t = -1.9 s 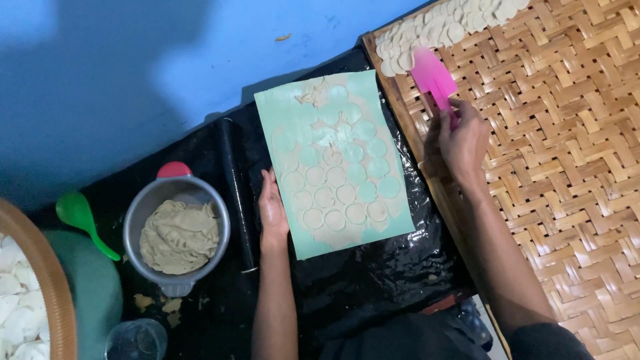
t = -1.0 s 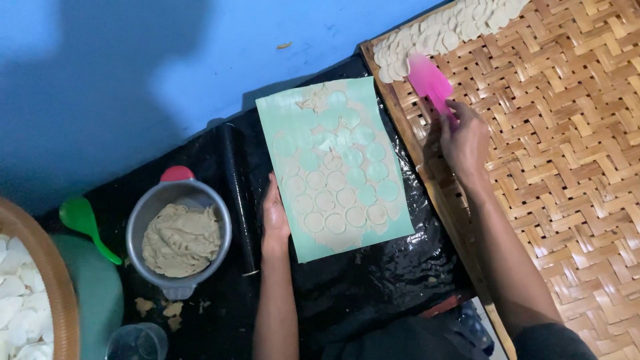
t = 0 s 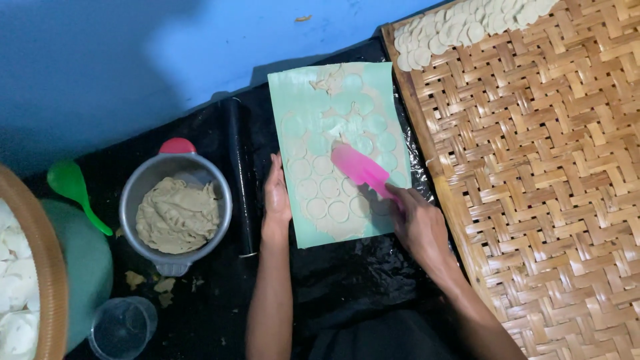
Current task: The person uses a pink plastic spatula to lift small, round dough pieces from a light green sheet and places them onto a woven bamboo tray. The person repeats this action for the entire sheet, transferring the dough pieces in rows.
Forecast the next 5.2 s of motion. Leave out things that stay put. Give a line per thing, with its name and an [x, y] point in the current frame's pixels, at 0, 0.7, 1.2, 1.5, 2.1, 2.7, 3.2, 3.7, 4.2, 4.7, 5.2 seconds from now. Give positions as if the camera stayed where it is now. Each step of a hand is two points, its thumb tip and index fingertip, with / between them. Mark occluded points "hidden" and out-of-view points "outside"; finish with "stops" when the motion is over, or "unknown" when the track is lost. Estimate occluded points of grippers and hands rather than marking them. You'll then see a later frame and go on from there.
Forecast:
pink plastic spatula: [365, 171] [357, 177] [454, 95] [459, 77] [377, 140] [340, 173] [335, 175] [386, 136] [470, 78] [485, 77] [348, 156]
round dough piece: [322, 165] [326, 161] [439, 65] [444, 47] [429, 51] [429, 51] [429, 51] [429, 51] hidden hidden hidden
round dough piece: [300, 169] [300, 169] [300, 169] [300, 169] [300, 169] [300, 169] [305, 162] [358, 114] [461, 45] [445, 49] [445, 49]
right hand: [392, 208]/[388, 186] [384, 205]/[380, 194] [456, 134]/[462, 124] [465, 110]/[473, 100] [411, 174]/[408, 157] [369, 203]/[366, 185] [368, 202]/[362, 188] [402, 174]/[403, 164] [470, 113]/[478, 105] [490, 118]/[498, 104] [374, 189]/[375, 173]

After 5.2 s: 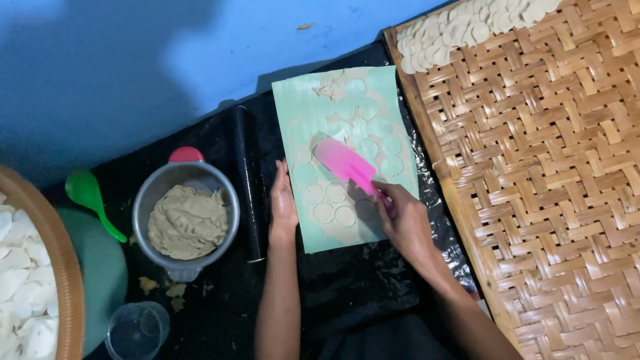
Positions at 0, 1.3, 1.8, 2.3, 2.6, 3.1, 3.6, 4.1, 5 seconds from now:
pink plastic spatula: [349, 166] [361, 145] [479, 78] [474, 69] [487, 66] [440, 157] [428, 197] [417, 194] [488, 65]
light green sheet: [348, 158] [351, 161] [349, 163] [347, 163] [345, 161] [347, 136] [340, 138] stops
round dough piece: [301, 154] [332, 123] [463, 51] [459, 46] [448, 44] hidden hidden hidden hidden
round dough piece: [390, 207] [390, 207] [390, 207] [390, 207] [390, 207] [390, 207] [390, 207] [384, 183] [469, 39]
left hand: [276, 161]/[299, 147] [279, 161]/[299, 148] [283, 160]/[298, 148] [281, 159]/[296, 148] [280, 157]/[295, 145] [281, 134]/[293, 125] [274, 136]/[284, 125] [274, 136]/[284, 127] [275, 131]/[283, 123]
right hand: [375, 198]/[376, 181] [382, 184]/[380, 172] [484, 117]/[492, 109] [483, 102]/[490, 95] [498, 98]/[502, 92] [459, 194]/[464, 182] [453, 231]/[456, 214] [443, 224]/[446, 209] [492, 101]/[498, 92]

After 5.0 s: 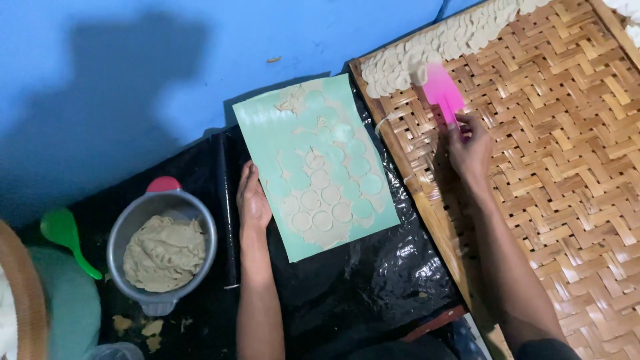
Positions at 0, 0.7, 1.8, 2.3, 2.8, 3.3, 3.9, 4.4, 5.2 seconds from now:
pink plastic spatula: [444, 94] [423, 138] [380, 217] [371, 214] [445, 113] [456, 87] [362, 195] [351, 220] [350, 223]
round dough piece: [342, 212] [342, 212] [342, 212] [329, 210] [420, 94] [441, 65] [414, 77] stops
left hand: [252, 168]/[260, 160] [251, 163]/[260, 155] [254, 163]/[264, 154] [254, 163]/[264, 155] [259, 158]/[268, 149] [261, 157]/[269, 148] [256, 158]/[265, 149] [252, 164]/[262, 155] [254, 164]/[262, 154]
right hand: [452, 126]/[457, 117] [444, 173]/[446, 160] [410, 242]/[410, 227] [402, 239]/[401, 230] [453, 152]/[457, 145] [461, 117]/[467, 110] [395, 217]/[396, 203] [384, 248]/[382, 233] [382, 246]/[381, 234]

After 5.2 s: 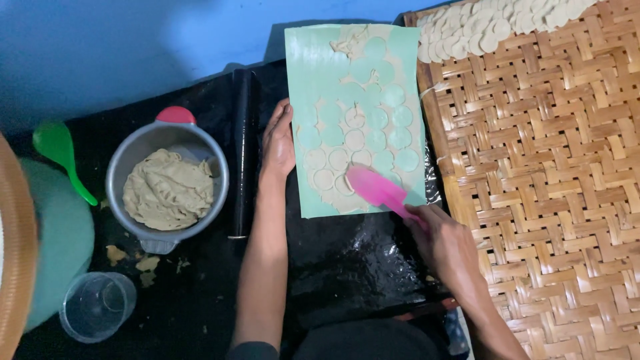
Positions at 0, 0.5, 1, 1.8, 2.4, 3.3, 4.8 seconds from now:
pink plastic spatula: [380, 191] [376, 193] [527, 78] [547, 58] [378, 169] [372, 167] [553, 54]
round dough piece: [345, 184] [342, 184] [512, 47] [501, 32] [501, 32] [501, 32] hidden
round dough piece: [339, 159] [339, 159] [339, 159] [339, 159] [339, 159] [339, 159] [549, 19]
left hand: [287, 108]/[298, 98] [287, 107]/[297, 98] [296, 101]/[307, 94] [295, 100]/[306, 91] [285, 106]/[296, 96] [285, 105]/[296, 95] [297, 98]/[308, 91]
right hand: [409, 221]/[411, 209] [408, 221]/[406, 216] [518, 122]/[525, 117] [533, 109]/[547, 97] [403, 204]/[405, 187] [401, 200]/[402, 186] [544, 93]/[552, 88]

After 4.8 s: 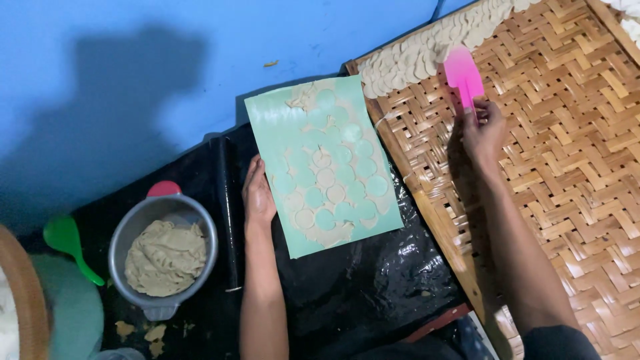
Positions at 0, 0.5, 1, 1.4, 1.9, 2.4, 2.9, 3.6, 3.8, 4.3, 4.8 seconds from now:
pink plastic spatula: [464, 77] [462, 76] [343, 190] [323, 214] [325, 218] [323, 222] [362, 173] [464, 72] [466, 73] [355, 173] [318, 205]
light green sheet: [324, 164] [324, 165] [316, 165] [312, 166] [311, 165] [312, 165] [315, 166] [321, 163] [321, 163] [316, 163] [312, 165]
round dough piece: [304, 218] [304, 218] [304, 218] [304, 218] [304, 218] [301, 220] [331, 161] [451, 48] [441, 54] hidden hidden
left hand: [259, 161]/[268, 152] [259, 162]/[267, 153] [251, 167]/[260, 153] [246, 170]/[256, 155] [245, 170]/[255, 155] [246, 169]/[255, 154] [248, 168]/[258, 153] [255, 160]/[265, 148] [255, 161]/[266, 148] [250, 164]/[260, 150] [246, 167]/[255, 152]
right hand: [469, 108]/[475, 103] [473, 109]/[478, 98] [379, 211]/[376, 197] [357, 237]/[354, 223] [359, 237]/[354, 225] [357, 239]/[353, 226] [390, 207]/[387, 197] [469, 102]/[476, 99] [473, 105]/[481, 98] [387, 197]/[386, 183] [346, 229]/[344, 214]

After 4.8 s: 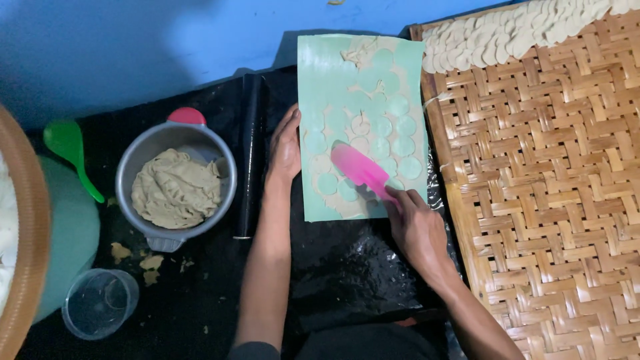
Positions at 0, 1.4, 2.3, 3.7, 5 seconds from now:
pink plastic spatula: [364, 172] [457, 129] [579, 73] [391, 191] [393, 195]
round dough piece: [321, 164] [428, 101] [561, 42] hidden hidden
right hand: [387, 203]/[388, 188] [465, 172]/[465, 163] [574, 109]/[586, 104] [425, 230]/[424, 211] [426, 234]/[423, 215]

